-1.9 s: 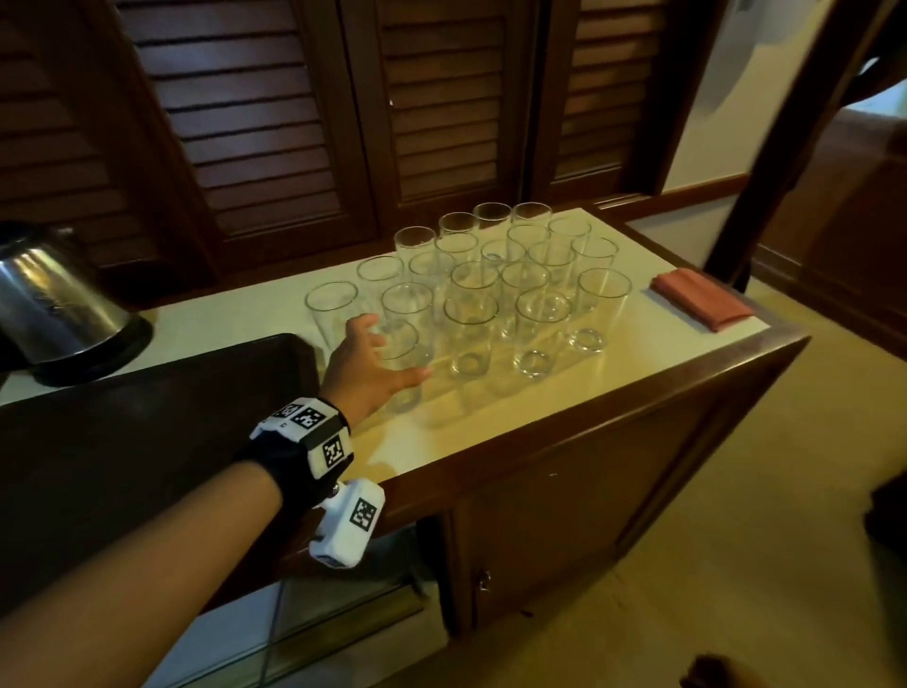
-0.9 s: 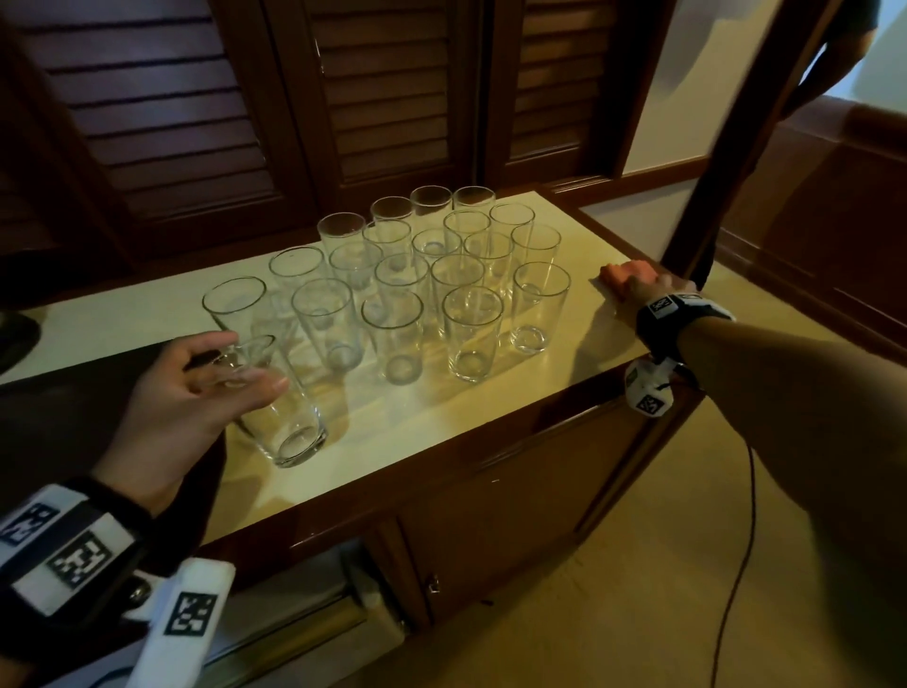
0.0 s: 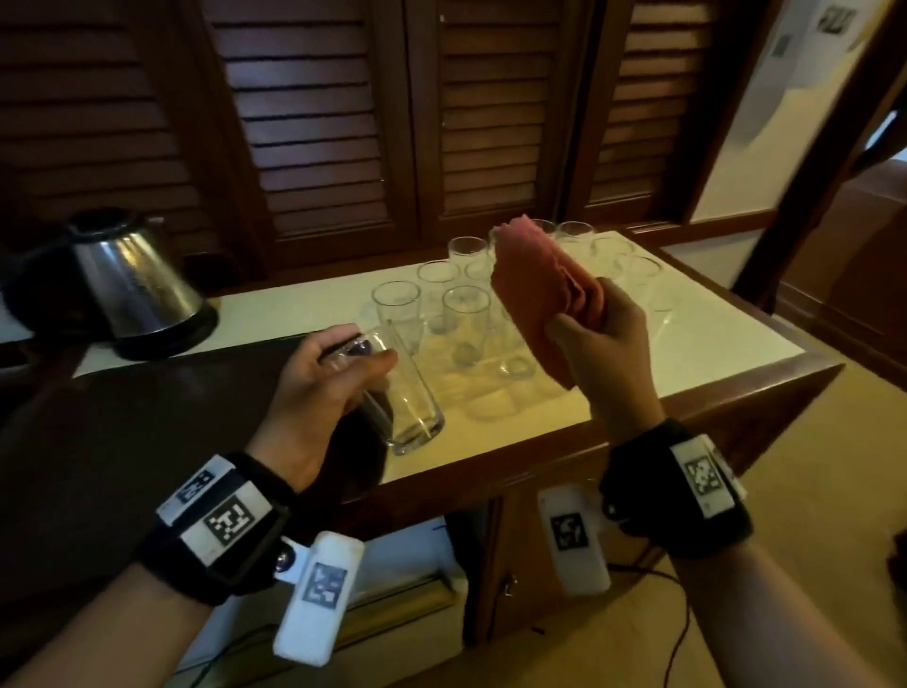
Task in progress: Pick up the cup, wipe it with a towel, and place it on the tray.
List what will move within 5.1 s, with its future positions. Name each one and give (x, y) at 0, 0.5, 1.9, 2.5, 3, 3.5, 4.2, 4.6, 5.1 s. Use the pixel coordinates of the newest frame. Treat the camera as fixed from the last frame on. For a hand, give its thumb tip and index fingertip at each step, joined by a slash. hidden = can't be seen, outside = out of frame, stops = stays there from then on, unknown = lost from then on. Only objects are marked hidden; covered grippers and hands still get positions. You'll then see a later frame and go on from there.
clear drinking glass: (388, 390) (211, 417) (220, 384) (217, 378) (229, 381) (223, 394) (241, 383) stops
folded red towel: (541, 295) (258, 385) (260, 354) (262, 344) (265, 343) (257, 348) (280, 387) (276, 362) (273, 377)
left hand: (399, 356)/(367, 328) (186, 364)/(232, 357) (212, 342)/(224, 337) (224, 349)/(225, 330) (246, 352)/(224, 330) (230, 366)/(215, 334) (203, 354)/(260, 345) (225, 337)/(252, 332) (204, 332)/(256, 335)
right hand: (539, 315)/(551, 287) (263, 403)/(267, 396) (245, 358)/(260, 293) (253, 350)/(260, 286) (243, 357)/(267, 295) (250, 369)/(253, 297) (279, 357)/(256, 328) (267, 345)/(257, 297) (267, 348)/(246, 314)

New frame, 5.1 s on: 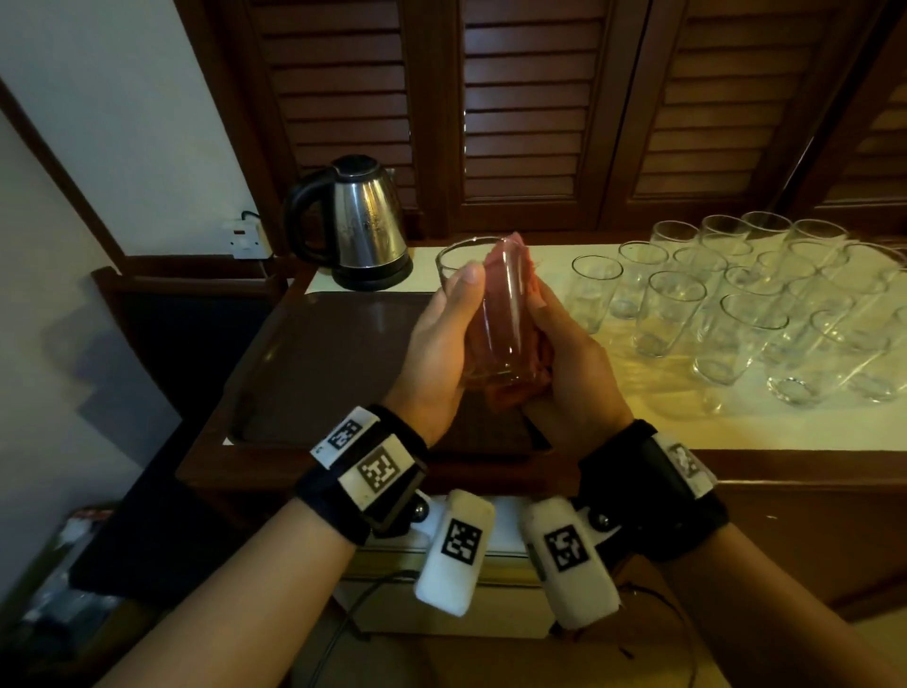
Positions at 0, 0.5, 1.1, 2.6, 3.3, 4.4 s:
clear drinking glass: (486, 312) (491, 319) (496, 314) (498, 311) (489, 321) (504, 316)
folded red towel: (513, 319) (518, 321) (520, 316) (536, 306) (529, 297) (532, 316)
left hand: (483, 264)/(498, 279) (492, 270)/(503, 280) (483, 274)/(497, 277) (478, 276)/(471, 270) (510, 272)/(485, 271) (516, 273)/(503, 278)
right hand: (522, 290)/(499, 257) (524, 292)/(506, 258) (540, 290)/(517, 253) (535, 286)/(534, 238) (527, 291)/(529, 238) (544, 285)/(529, 249)

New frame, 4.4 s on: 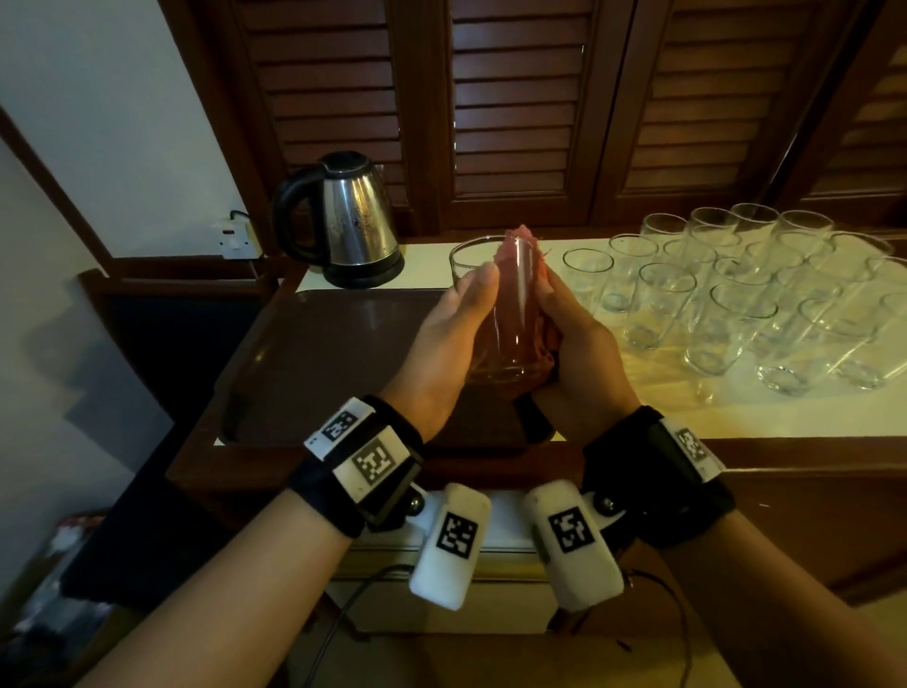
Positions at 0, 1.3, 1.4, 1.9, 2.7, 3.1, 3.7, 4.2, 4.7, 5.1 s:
clear drinking glass: (495, 308) (488, 316) (493, 316) (481, 312) (508, 314) (511, 316) (470, 348) (447, 373) (443, 384) (450, 391)
folded red towel: (523, 308) (524, 307) (526, 316) (512, 361) (537, 369) (527, 380) (562, 321) (480, 344) (498, 362) (477, 385)
left hand: (505, 263)/(493, 271) (517, 268)/(511, 276) (507, 272)/(512, 281) (498, 265)/(504, 279) (535, 342)/(489, 276) (548, 349)/(502, 274) (515, 361)/(493, 298) (495, 390)/(486, 319) (488, 414)/(486, 345) (485, 418)/(498, 350)
right hand: (534, 276)/(518, 240) (524, 282)/(510, 245) (528, 284)/(507, 255) (523, 305)/(486, 294) (557, 292)/(516, 301) (537, 308)/(514, 324) (595, 293)/(563, 299) (515, 369)/(471, 341) (538, 370)/(522, 324) (512, 409)/(488, 379)

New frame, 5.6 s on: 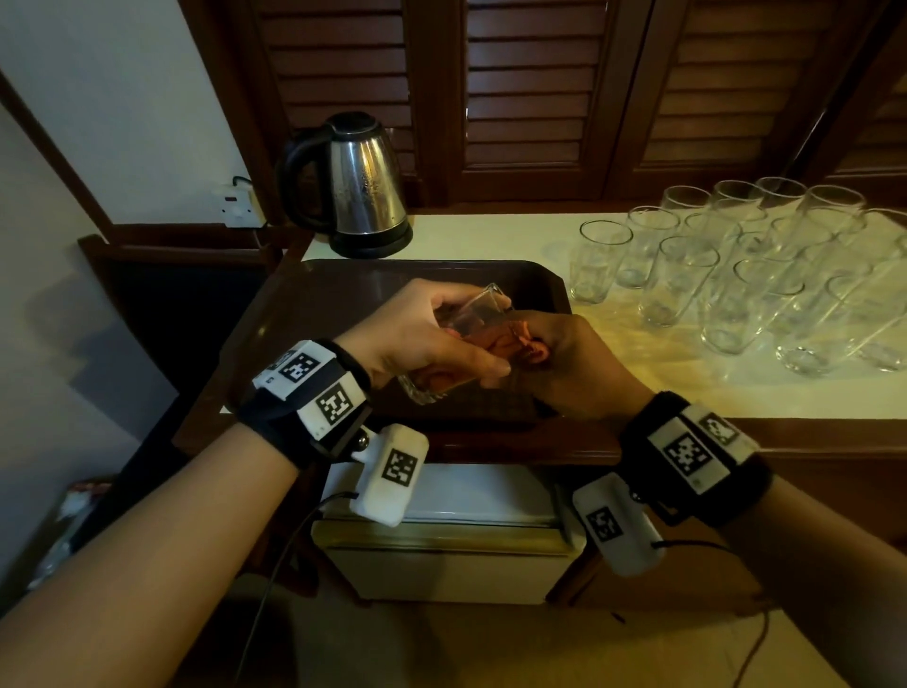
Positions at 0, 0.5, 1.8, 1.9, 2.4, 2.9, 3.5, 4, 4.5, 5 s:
clear drinking glass: (458, 345) (474, 314) (484, 282) (485, 279) (484, 266) (484, 272) (497, 276) (502, 266) (494, 256) (487, 259)
folded red towel: (485, 350) (495, 319) (496, 287) (498, 284) (499, 273) (504, 278) (507, 279) (514, 271) (511, 262) (509, 264)
left hand: (495, 363)/(510, 298) (481, 351)/(497, 298) (491, 333)/(477, 242) (488, 331)/(472, 232) (494, 314)/(475, 246) (495, 284)/(483, 263) (499, 319)/(487, 237) (507, 315)/(488, 230) (508, 288)/(485, 253) (495, 266)/(483, 250)
right hand: (482, 380)/(473, 348) (506, 338)/(496, 286) (512, 283)/(511, 269) (515, 280)/(511, 268) (521, 274)/(512, 262) (522, 281)/(513, 265) (522, 271)/(513, 271) (534, 267)/(524, 261) (529, 274)/(520, 261) (523, 276)/(514, 255)

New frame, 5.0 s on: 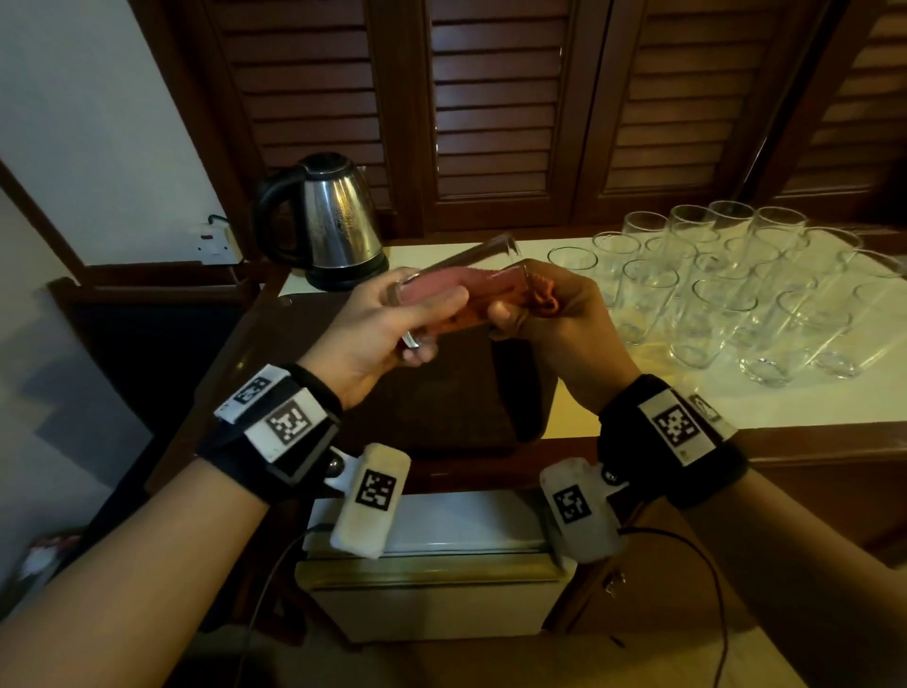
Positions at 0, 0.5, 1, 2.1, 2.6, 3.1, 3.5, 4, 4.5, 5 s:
clear drinking glass: (456, 291) (457, 288) (458, 295) (454, 302) (441, 313) hidden hidden hidden (291, 283) (291, 283)
folded red towel: (476, 295) (469, 291) (466, 298) (463, 302) (452, 314) hidden hidden hidden hidden hidden
left hand: (462, 298)/(453, 281) (469, 317)/(442, 262) (469, 329)/(446, 259) (469, 330)/(447, 268) (455, 341)/(430, 282) unknown
right hand: (490, 306)/(481, 286) (485, 301)/(474, 286) (484, 293)/(474, 295) (482, 296)/(470, 301) (466, 319)/(460, 325) unknown

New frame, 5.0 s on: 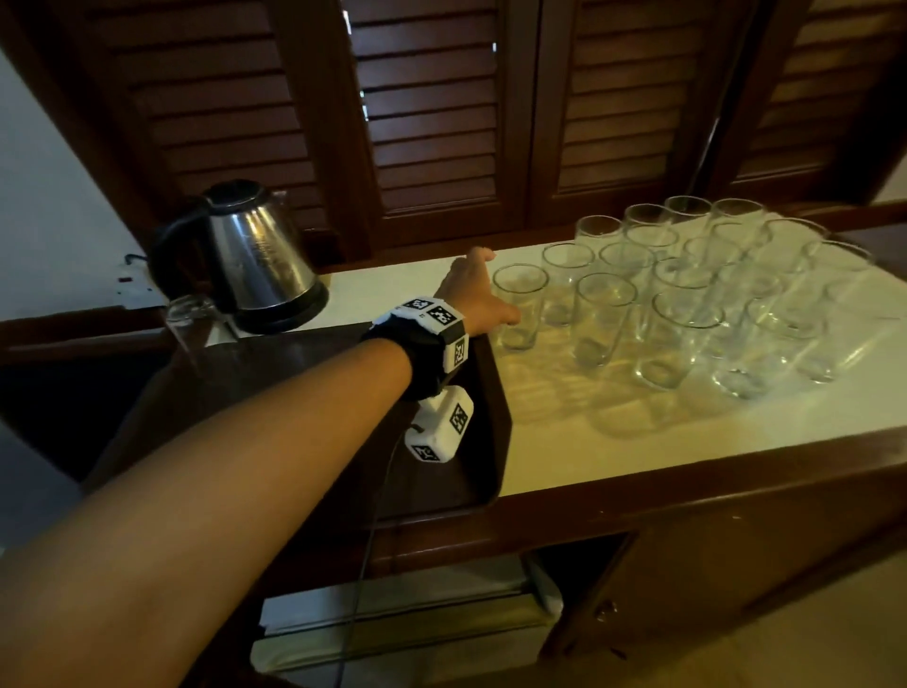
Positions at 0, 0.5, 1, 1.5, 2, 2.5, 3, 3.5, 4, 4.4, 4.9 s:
folded red towel: hidden hidden hidden (425, 328) (402, 347) (418, 380) (432, 381) (429, 384) (435, 381) (444, 393) (447, 392)
clear drinking glass: (519, 306) (486, 320) (440, 338) (373, 365) (354, 373) (376, 371) (393, 371) (398, 378) (404, 379) (407, 388) (409, 389)

